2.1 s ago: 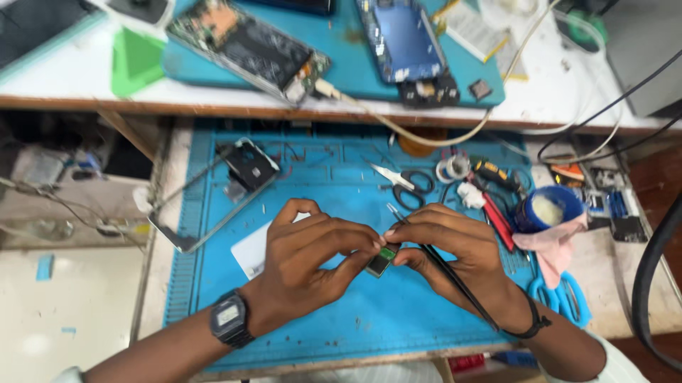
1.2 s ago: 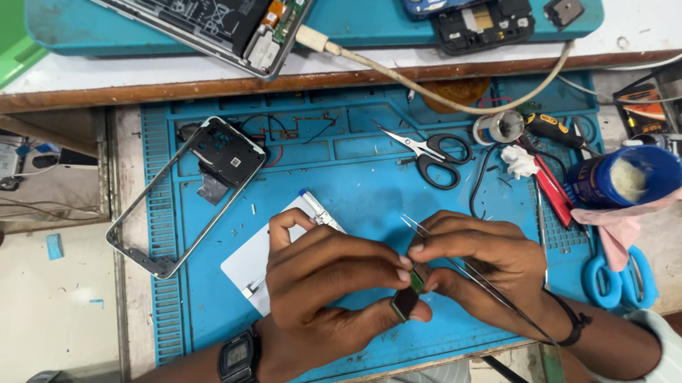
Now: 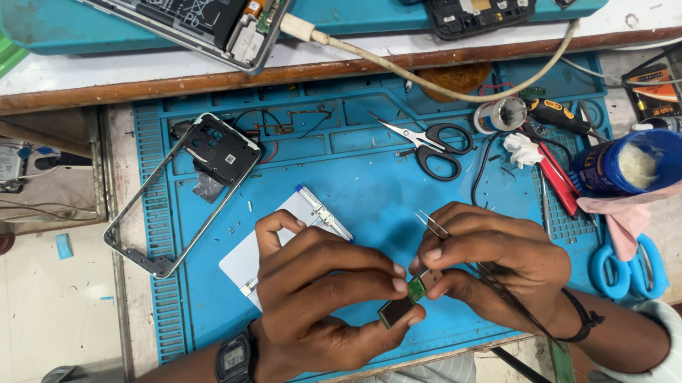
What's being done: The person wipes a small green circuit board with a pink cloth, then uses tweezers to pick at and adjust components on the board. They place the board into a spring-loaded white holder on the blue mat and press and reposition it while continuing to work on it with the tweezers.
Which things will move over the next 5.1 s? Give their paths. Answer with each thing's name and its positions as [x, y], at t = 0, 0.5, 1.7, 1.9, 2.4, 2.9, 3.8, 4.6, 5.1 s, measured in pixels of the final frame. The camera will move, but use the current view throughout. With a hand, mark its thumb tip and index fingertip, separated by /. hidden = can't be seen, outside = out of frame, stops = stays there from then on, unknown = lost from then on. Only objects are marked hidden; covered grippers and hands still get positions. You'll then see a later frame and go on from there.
left hand: [423, 305]/[398, 292] [429, 313]/[398, 295] [415, 310]/[389, 288] [415, 310]/[389, 288] [419, 315]/[388, 291] [419, 315]/[391, 291] [420, 311]/[398, 293] [416, 318]/[394, 284] [398, 297]/[393, 280]
right hand: [425, 287]/[433, 252] [425, 286]/[430, 250] [425, 298]/[431, 259] [423, 300]/[431, 258] [427, 306]/[431, 260] [425, 300]/[431, 257] [422, 285]/[428, 250] [432, 287]/[428, 257] [435, 289]/[435, 256]

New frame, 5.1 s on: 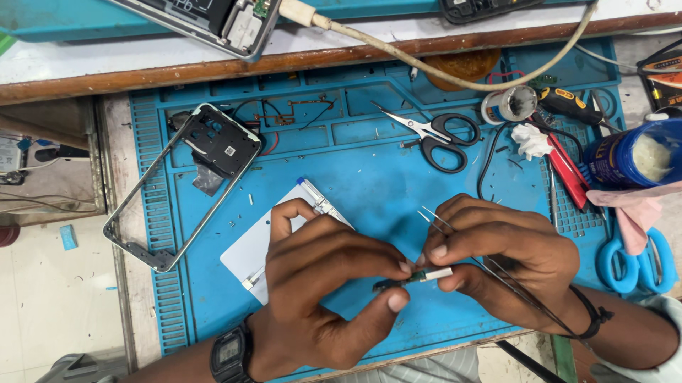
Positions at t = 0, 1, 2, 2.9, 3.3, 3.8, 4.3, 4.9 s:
small green USB circuit board: [415, 279] [418, 267] [419, 256] [423, 272] [423, 275] [423, 280] [425, 292] [418, 270]
black metal tweezers: [498, 273] [479, 283] [501, 265] [508, 264] [511, 267] [512, 269] [510, 277] [501, 272]
left hand: [402, 292]/[396, 275] [406, 260]/[419, 244] [410, 274]/[423, 244] [416, 296]/[406, 259] [415, 298]/[410, 262] [414, 303]/[407, 274] [402, 289]/[407, 299] [408, 284]/[406, 261]
right hand: [439, 283]/[439, 250] [414, 283]/[429, 251] [435, 247]/[435, 222] [451, 278]/[452, 243] [453, 282]/[453, 247] [451, 288]/[452, 251] [455, 284]/[460, 266] [438, 280]/[442, 243]

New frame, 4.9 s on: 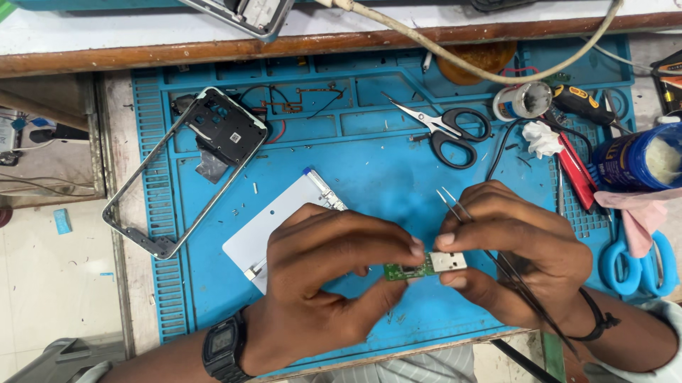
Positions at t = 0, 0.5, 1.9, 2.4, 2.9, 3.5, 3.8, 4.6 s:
small green USB circuit board: [424, 266] [432, 265] [431, 267] [426, 255] [413, 239] [397, 257] [399, 260] [403, 241]
black metal tweezers: [507, 270] [508, 268] [506, 279] [503, 271] [479, 265] [466, 233] [446, 215] [446, 215]
left hand: [413, 279]/[413, 257] [423, 287]/[411, 270] [416, 278]/[405, 270] [415, 276]/[397, 258] [404, 258]/[395, 242] [394, 268]/[390, 249] [393, 272]/[399, 254] [396, 258]/[407, 233]
right hand: [443, 276]/[449, 239] [447, 271]/[456, 239] [438, 270]/[456, 244] [431, 262]/[453, 233] [429, 245]/[424, 228] [449, 214]/[427, 183] [458, 209]/[424, 183] [423, 210]/[416, 197]

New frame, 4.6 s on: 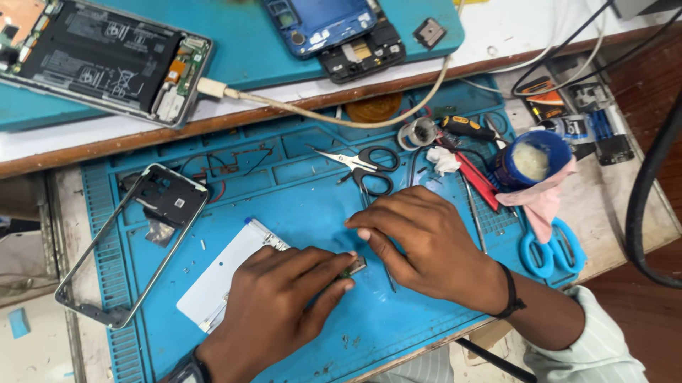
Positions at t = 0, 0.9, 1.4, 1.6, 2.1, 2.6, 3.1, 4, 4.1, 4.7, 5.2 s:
small green USB circuit board: [350, 269] [351, 256] [340, 251] [337, 247] [321, 252] [315, 264] [320, 268] [322, 274] stops
white spring-loaded board holder: [227, 276] [227, 276] [258, 266] [274, 276] [295, 300] [310, 313] [315, 317] stops
left hand: [346, 286]/[351, 261] [277, 238]/[247, 231] [264, 314]/[241, 254] [294, 332]/[264, 283] [296, 343]/[257, 277] [324, 341]/[281, 257] [330, 342]/[291, 259] [332, 342]/[286, 261] [333, 341]/[286, 261] [332, 346]/[288, 265] [330, 346]/[291, 266]
right hand: [362, 237]/[353, 227] [367, 267]/[368, 249] [352, 269]/[357, 248] [349, 262]/[362, 244] [335, 267]/[347, 250] [331, 275]/[339, 260] [337, 272]/[339, 265] [340, 280]/[348, 276] stops

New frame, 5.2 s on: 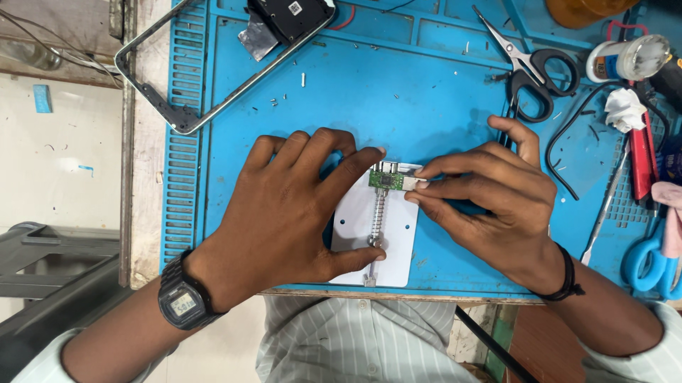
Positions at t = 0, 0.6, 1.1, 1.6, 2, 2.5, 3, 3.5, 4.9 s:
left hand: [378, 254]/[375, 155] [376, 256]/[376, 158] [376, 259]/[376, 159] [375, 260]/[373, 159] [375, 259]/[373, 162] [375, 257]/[365, 145] [374, 255]/[372, 156] stops
right hand: [414, 199]/[430, 195] [413, 204]/[430, 198] [425, 204]/[446, 201] [415, 204]/[432, 199] [412, 203]/[428, 197] [411, 203]/[426, 195] [407, 204]/[417, 196] [413, 205]/[415, 198] [406, 207]/[404, 200]

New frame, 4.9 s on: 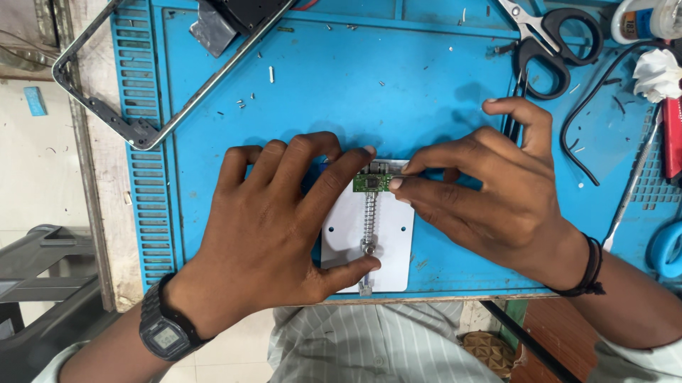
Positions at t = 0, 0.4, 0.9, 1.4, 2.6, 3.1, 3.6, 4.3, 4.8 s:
left hand: [377, 265]/[362, 152] [382, 276]/[358, 151] [380, 256]/[358, 158] stops
right hand: [405, 200]/[402, 194] [407, 200]/[403, 195] [411, 199]/[406, 195] [412, 200]/[409, 194] [405, 198]/[400, 193] [403, 191]/[389, 195] [406, 186]/[391, 190] [404, 190]/[391, 187] [396, 205]/[406, 165]

